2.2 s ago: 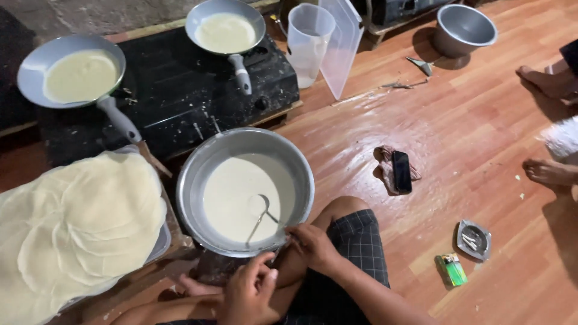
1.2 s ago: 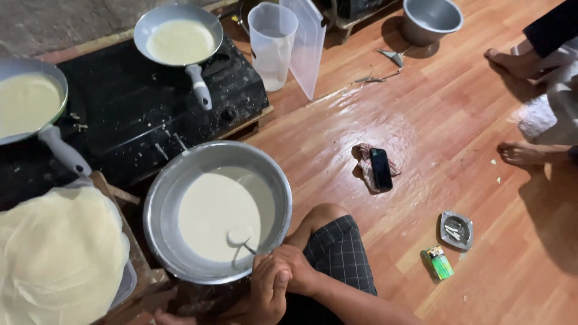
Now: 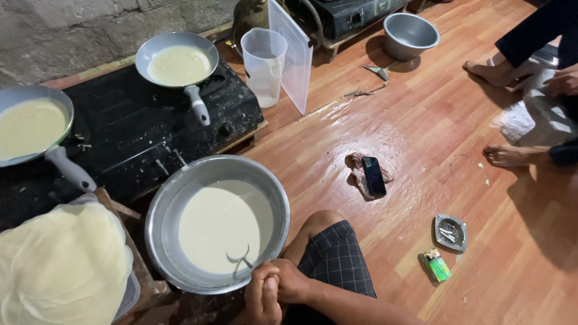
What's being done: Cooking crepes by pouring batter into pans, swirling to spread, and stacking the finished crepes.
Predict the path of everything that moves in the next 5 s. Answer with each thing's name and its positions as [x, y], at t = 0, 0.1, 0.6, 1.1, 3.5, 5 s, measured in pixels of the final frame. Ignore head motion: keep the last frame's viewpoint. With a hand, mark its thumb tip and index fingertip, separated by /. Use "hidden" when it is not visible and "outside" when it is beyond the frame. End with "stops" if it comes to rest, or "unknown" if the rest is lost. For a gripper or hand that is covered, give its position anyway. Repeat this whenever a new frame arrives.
metal ladle with black handle: [247, 262] [246, 263] [226, 265] [216, 266] [212, 279] [227, 283]
left hand: [272, 282]/[280, 271] [278, 287]/[284, 282] [266, 297]/[265, 303] [261, 301]/[263, 301] [253, 303]/[258, 294] outside
right hand: [266, 279]/[265, 269] [266, 282]/[266, 272] [256, 301]/[249, 293] [242, 297]/[232, 289] [240, 306]/[227, 301] [244, 306]/[238, 304]

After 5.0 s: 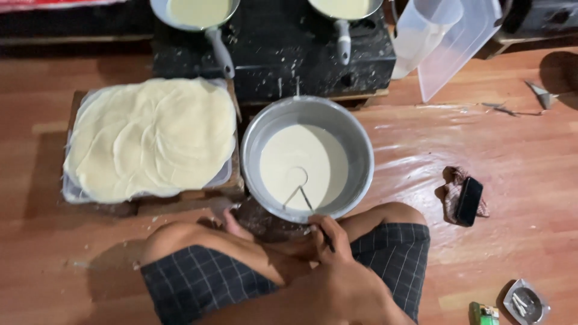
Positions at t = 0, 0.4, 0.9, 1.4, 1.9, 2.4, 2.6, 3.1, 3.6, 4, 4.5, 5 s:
metal ladle with black handle: [308, 202] [306, 190] [313, 184] [317, 181] [319, 160] [321, 189] [325, 164] [315, 196] [305, 156] [337, 156] [318, 195] [343, 154]
left hand: [367, 304]/[380, 300] [345, 232]/[347, 223] [360, 221]/[361, 215] [352, 222]/[358, 219] [274, 204]/[274, 201] [267, 206]/[269, 204] [269, 213]/[271, 209] [266, 212]/[268, 208] [269, 210]/[270, 209] [269, 212]/[270, 209] [270, 212]/[272, 208] [274, 213]/[274, 211]
right hand: [314, 228]/[309, 223] [306, 253]/[303, 244] [302, 265]/[301, 249] [320, 229]/[318, 215] [330, 173]/[325, 167] [344, 214]/[339, 208] [342, 175]/[336, 171] [333, 220]/[324, 204] [314, 180]/[307, 171] [352, 184]/[342, 174] [339, 209]/[331, 200] [351, 173]/[345, 167]

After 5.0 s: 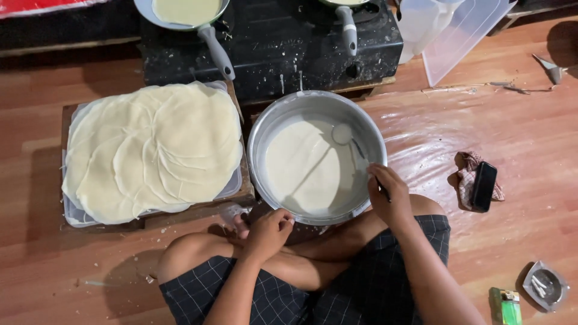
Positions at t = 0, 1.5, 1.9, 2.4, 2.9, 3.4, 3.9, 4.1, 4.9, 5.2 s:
metal ladle with black handle: [363, 158] [338, 167] [348, 180] [374, 184] [344, 191] [344, 176] [371, 170] [363, 165] [358, 165] [350, 162]
right hand: [373, 178]/[366, 172] [354, 173]/[349, 170] [377, 188]/[369, 186] [383, 203]/[382, 191] [369, 205]/[364, 199] [364, 191]/[358, 185] [392, 193]/[384, 184] [378, 182]/[374, 176] [378, 187]/[374, 178] [366, 174]/[361, 168]

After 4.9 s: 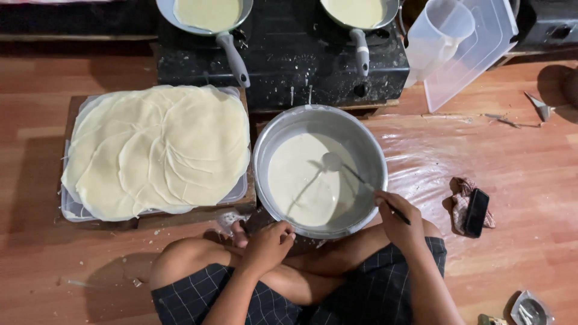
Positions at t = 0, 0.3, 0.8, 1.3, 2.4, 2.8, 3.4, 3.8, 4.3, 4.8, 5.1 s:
metal ladle with black handle: [362, 181] [353, 177] [353, 196] [361, 192] [363, 187] [355, 192] [372, 195] [365, 213] [364, 202] [358, 208] [352, 215]
right hand: [380, 204]/[377, 195] [368, 190]/[363, 184] [379, 210]/[373, 202] [379, 210]/[376, 203] [375, 206]/[374, 197] [377, 203]/[368, 196] [390, 218]/[383, 208] [387, 222]/[376, 217] [376, 223]/[371, 213] [378, 229]/[369, 220] [371, 231]/[363, 223]

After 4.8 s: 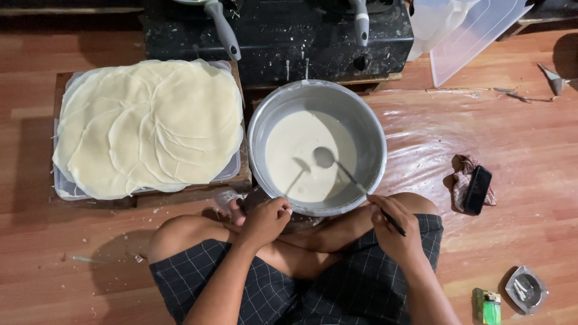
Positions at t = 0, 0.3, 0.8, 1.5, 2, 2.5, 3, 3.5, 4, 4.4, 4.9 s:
metal ladle with black handle: [356, 183] [350, 191] [350, 174] [350, 175] [338, 139] [320, 168] [363, 150] [318, 151] [353, 164] [358, 192] [358, 193]
right hand: [376, 205]/[367, 196] [369, 207]/[361, 199] [370, 184]/[365, 179] [370, 182]/[363, 177] [355, 151]/[349, 145] [341, 174]/[334, 170] [372, 167]/[370, 158] [330, 168]/[325, 158] [369, 184]/[364, 175] [379, 208]/[371, 199] [366, 219]/[365, 203]

